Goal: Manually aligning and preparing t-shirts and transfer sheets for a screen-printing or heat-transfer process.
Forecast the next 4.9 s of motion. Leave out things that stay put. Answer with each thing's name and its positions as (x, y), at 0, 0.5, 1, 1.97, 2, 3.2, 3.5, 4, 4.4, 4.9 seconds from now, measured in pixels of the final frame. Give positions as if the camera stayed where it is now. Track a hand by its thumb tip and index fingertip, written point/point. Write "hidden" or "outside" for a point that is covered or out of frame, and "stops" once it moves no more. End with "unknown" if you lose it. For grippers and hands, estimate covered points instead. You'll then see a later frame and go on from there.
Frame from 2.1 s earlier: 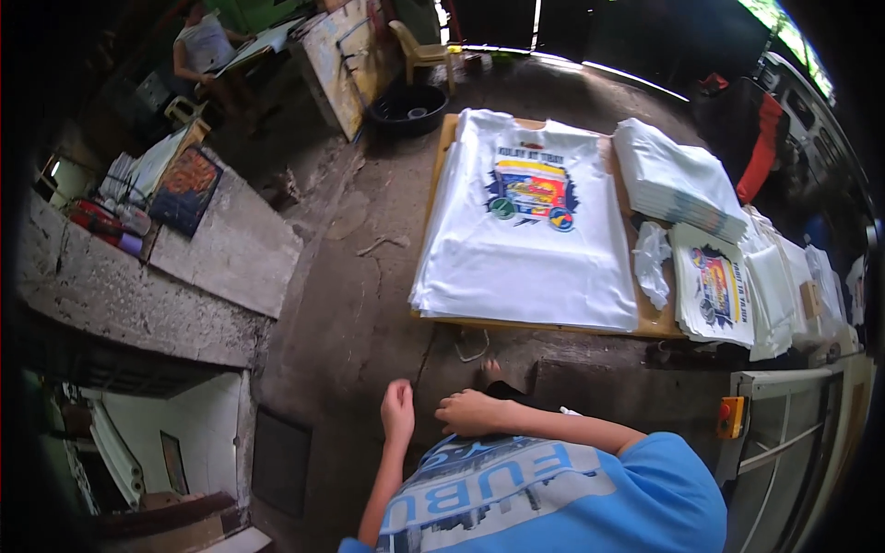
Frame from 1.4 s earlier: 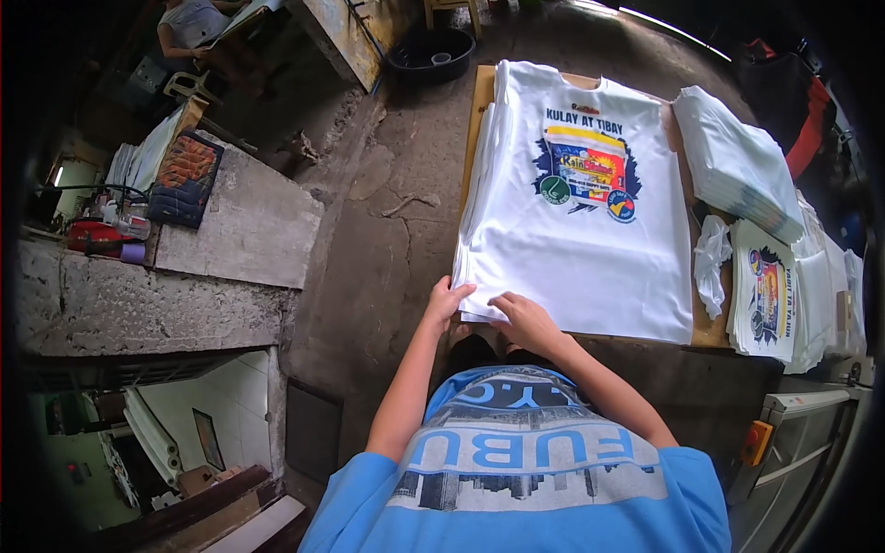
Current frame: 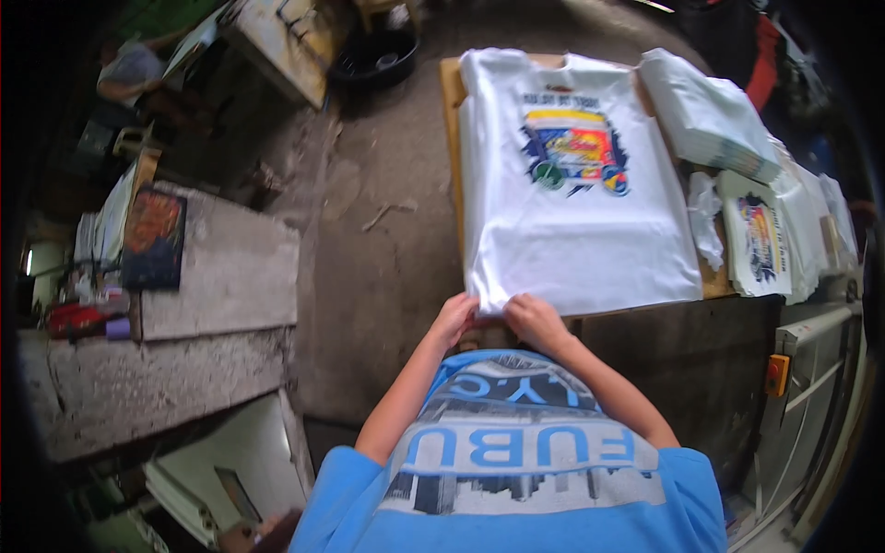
left hand: (477, 299)/(484, 298) (465, 288)/(469, 290) (469, 294)/(469, 296) (481, 292)/(481, 301) (480, 290)/(480, 301) (480, 291)/(476, 301) (478, 291)/(474, 300) (479, 291)/(477, 300) (463, 294)/(471, 299) (480, 281)/(480, 286)
right hand: (509, 322)/(510, 315) (497, 307)/(502, 307) (537, 274)/(539, 273) (495, 302)/(498, 296) (494, 302)/(498, 297) (496, 301)/(494, 298) (490, 304)/(492, 305) (517, 283)/(527, 276) (482, 315)/(476, 305) (481, 324)/(476, 312)

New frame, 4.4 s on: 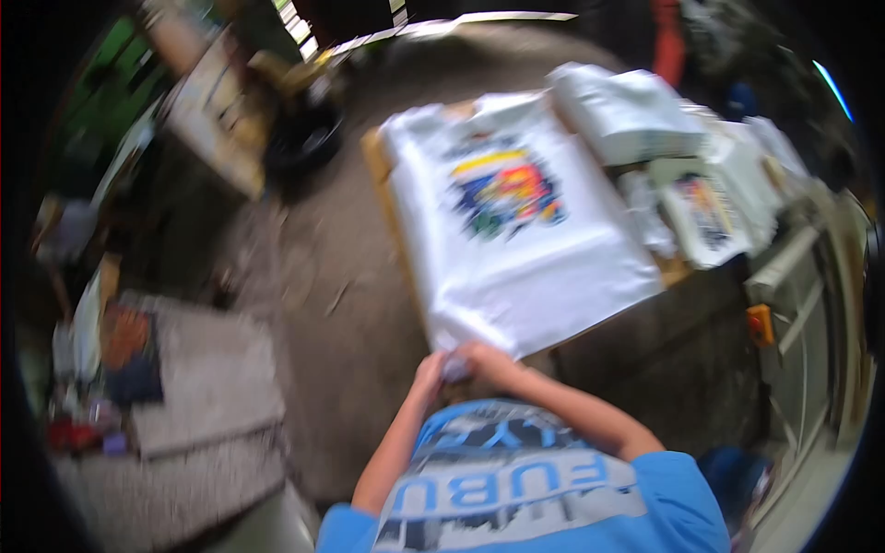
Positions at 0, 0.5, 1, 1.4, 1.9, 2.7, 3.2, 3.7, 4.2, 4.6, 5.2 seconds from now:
left hand: (443, 352)/(452, 355) (455, 336)/(457, 341) (489, 322)/(489, 326) (489, 324)/(488, 327) (476, 329)/(476, 331) (456, 358)/(456, 363) (456, 354)/(456, 356) (454, 355)/(455, 355) (460, 355)/(456, 353) (459, 352)/(457, 354) (447, 344)/(461, 352)
right hand: (466, 368)/(458, 360) (468, 376)/(460, 366) (478, 370)/(470, 358) (478, 372)/(470, 360) (468, 370)/(464, 355) (496, 361)/(496, 358) (507, 314)/(509, 306) (503, 316)/(510, 307) (478, 336)/(488, 325) (473, 346)/(471, 332) (470, 361)/(469, 353)

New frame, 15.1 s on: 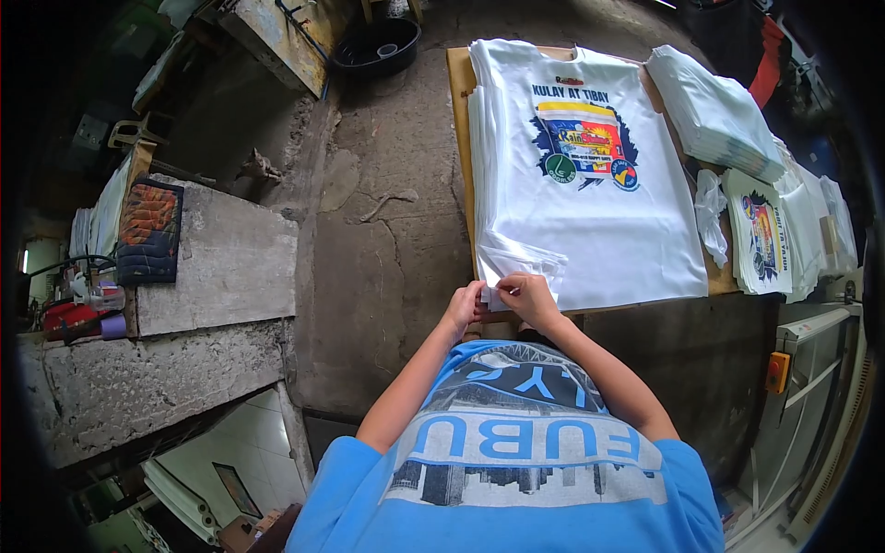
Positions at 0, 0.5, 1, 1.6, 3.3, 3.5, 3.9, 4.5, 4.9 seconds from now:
left hand: (480, 280)/(491, 294) (493, 287)/(497, 295) (493, 289)/(496, 299) (492, 287)/(496, 298) (491, 287)/(496, 295) (490, 285)/(498, 292) (491, 286)/(497, 294) (504, 289)/(503, 297) (434, 327)/(426, 317)
right hand: (501, 292)/(499, 288) (504, 287)/(504, 288) (507, 281)/(508, 286) (502, 286)/(509, 286) (533, 277)/(539, 265) (510, 300)/(508, 293) (518, 292)/(517, 285) stops

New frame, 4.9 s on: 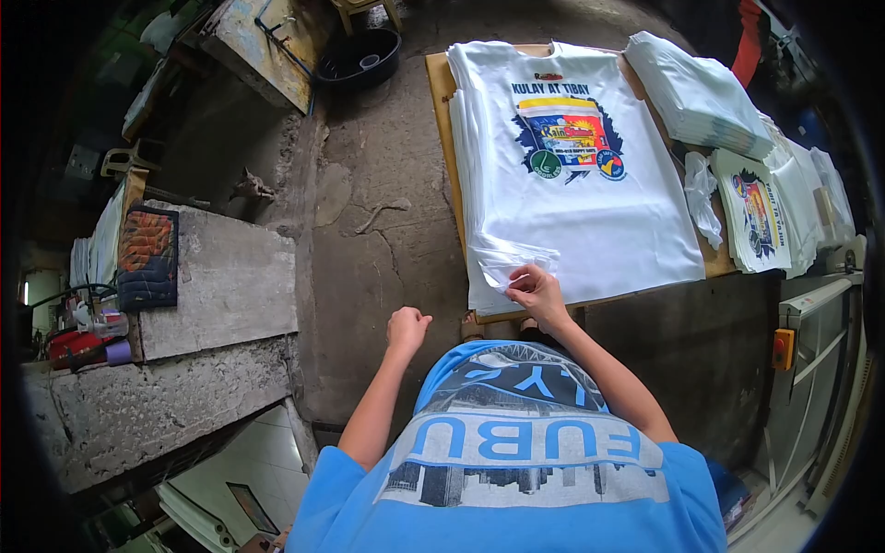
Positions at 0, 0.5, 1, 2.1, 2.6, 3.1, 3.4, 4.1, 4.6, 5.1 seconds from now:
bunch of white printed t-shirts: (575, 174) (575, 174) (575, 173) (584, 161) (590, 73) (660, 146) (604, 233) (565, 185) (565, 175) (601, 152)
crumpled white plastic bag: (701, 196) (701, 196) (701, 196) (701, 196) (701, 196) (701, 196) (701, 196) (701, 196) (698, 195) (702, 166)
left hand: (433, 332)/(424, 323) (493, 288)/(498, 296) (492, 289)/(493, 295) (518, 231)/(517, 231) (446, 20)/(464, 24) (358, 58)/(394, 56) (425, 257)/(442, 257) (430, 250)/(427, 250) (435, 227)/(441, 235) (461, 176)/(446, 179)
right hand: (509, 291)/(513, 282) (510, 292)/(511, 283) (514, 289)/(514, 279) (603, 274)/(577, 287) (734, 95)/(727, 91) (833, 200)/(823, 183) (743, 263)/(734, 258) (677, 233)/(674, 235) (687, 171)/(706, 174) (678, 175)/(678, 174)

